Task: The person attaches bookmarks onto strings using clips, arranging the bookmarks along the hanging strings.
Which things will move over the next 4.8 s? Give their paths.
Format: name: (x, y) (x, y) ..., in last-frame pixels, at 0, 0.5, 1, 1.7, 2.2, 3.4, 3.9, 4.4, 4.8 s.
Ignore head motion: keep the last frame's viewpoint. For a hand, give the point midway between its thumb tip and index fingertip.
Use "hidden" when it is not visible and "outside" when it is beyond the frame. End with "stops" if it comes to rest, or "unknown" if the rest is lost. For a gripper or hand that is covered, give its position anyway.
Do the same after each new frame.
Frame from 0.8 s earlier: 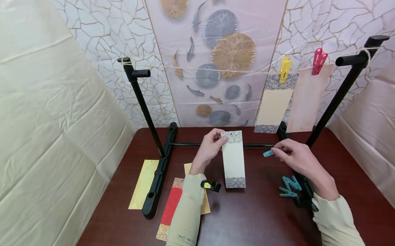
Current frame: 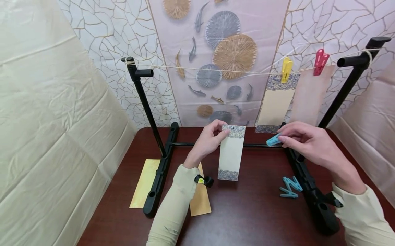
white bookmark with blue patterned ends: (231, 153) (231, 142) (236, 132) (247, 116) (250, 110) (248, 110) (250, 109) (251, 110) (250, 107)
blue clip: (274, 141) (274, 128) (275, 108) (272, 81) (265, 74) (257, 77) (256, 80) (257, 73) (257, 73)
left hand: (232, 129) (235, 118) (241, 107) (248, 91) (252, 85) (252, 83) (251, 87) (248, 95) (243, 101)
right hand: (282, 139) (282, 126) (283, 106) (279, 73) (273, 69) (258, 71) (255, 75) (271, 69) (283, 77)

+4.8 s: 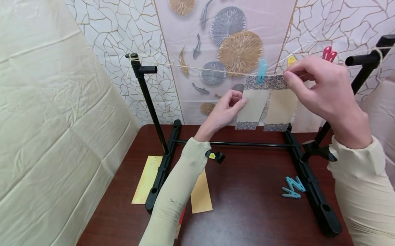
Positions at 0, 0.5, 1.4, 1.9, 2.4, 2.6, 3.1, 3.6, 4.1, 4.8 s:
left hand: (248, 99) (237, 106) (220, 122) (209, 134) (202, 145) (201, 148) (203, 156) (201, 162) (199, 167) (199, 166)
right hand: (290, 76) (292, 94) (288, 126) (284, 143) (281, 158) (282, 163) (280, 175) (280, 186) (282, 187) (283, 192)

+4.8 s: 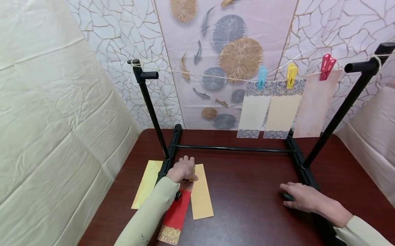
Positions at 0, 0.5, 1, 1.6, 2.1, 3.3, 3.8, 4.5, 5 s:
orange bookmark: (201, 191) (200, 189) (202, 189) (208, 183) (215, 173) (216, 154) (216, 140) (219, 126) (224, 119)
blue clip: (288, 197) (287, 194) (293, 195) (286, 189) (279, 179) (272, 142) (268, 122) (265, 103) (254, 90)
left hand: (199, 171) (199, 170) (206, 165) (213, 156) (215, 147) (217, 130) (217, 117) (218, 104) (225, 95)
right hand: (284, 198) (286, 196) (286, 190) (280, 182) (276, 175) (272, 144) (272, 126) (269, 107) (260, 91)

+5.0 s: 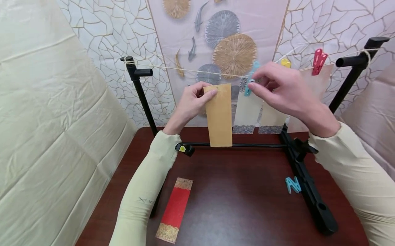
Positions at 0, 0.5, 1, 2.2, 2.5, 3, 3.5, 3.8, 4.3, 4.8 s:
orange bookmark: (219, 115) (221, 112) (224, 109) (222, 113) (224, 115) (224, 110) stops
blue clip: (249, 86) (235, 73) (233, 66) (228, 77) (227, 78) (227, 76) stops
left hand: (220, 91) (225, 86) (226, 86) (225, 82) (226, 85) (226, 92) (213, 93) (207, 98) (204, 110) (201, 124)
right hand: (254, 87) (240, 65) (237, 59) (228, 69) (228, 73) (234, 72) (248, 82) (254, 94) (259, 114) (266, 130)

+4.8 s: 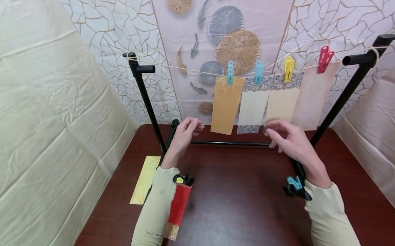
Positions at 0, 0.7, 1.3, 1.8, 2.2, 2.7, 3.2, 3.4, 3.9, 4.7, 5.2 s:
red bookmark with gold ends: (179, 206) (179, 206) (179, 206) (179, 206) (179, 206) (177, 206) (179, 207) (180, 205) (180, 205) (181, 205) (186, 201)
blue clip: (291, 182) (291, 182) (291, 182) (291, 182) (289, 182) (289, 179) (289, 179) (288, 180) (283, 180) (280, 177) (278, 178)
left hand: (203, 122) (200, 142) (197, 152) (195, 163) (192, 172) (188, 179) (188, 180) (187, 179) (188, 179) (189, 179) (195, 173)
right hand: (269, 129) (279, 149) (281, 164) (286, 176) (288, 182) (287, 183) (287, 185) (286, 186) (284, 185) (283, 181) (285, 181)

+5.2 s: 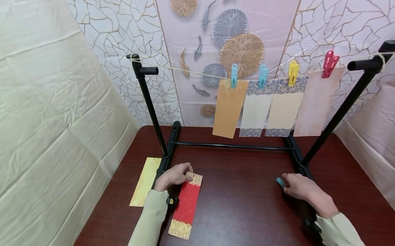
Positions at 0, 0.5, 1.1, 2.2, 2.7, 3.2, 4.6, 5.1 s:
red bookmark with gold ends: (187, 204) (192, 199) (195, 195) (198, 180) (201, 169) (203, 157) (204, 134) (203, 126)
blue clip: (281, 182) (280, 176) (278, 171) (281, 158) (284, 154) (284, 147) (262, 117) (255, 102)
left hand: (196, 176) (199, 169) (201, 165) (203, 155) (207, 147) (208, 138) (206, 114) (206, 103)
right hand: (287, 185) (287, 179) (286, 174) (289, 165) (293, 161) (294, 155) (272, 125) (265, 108)

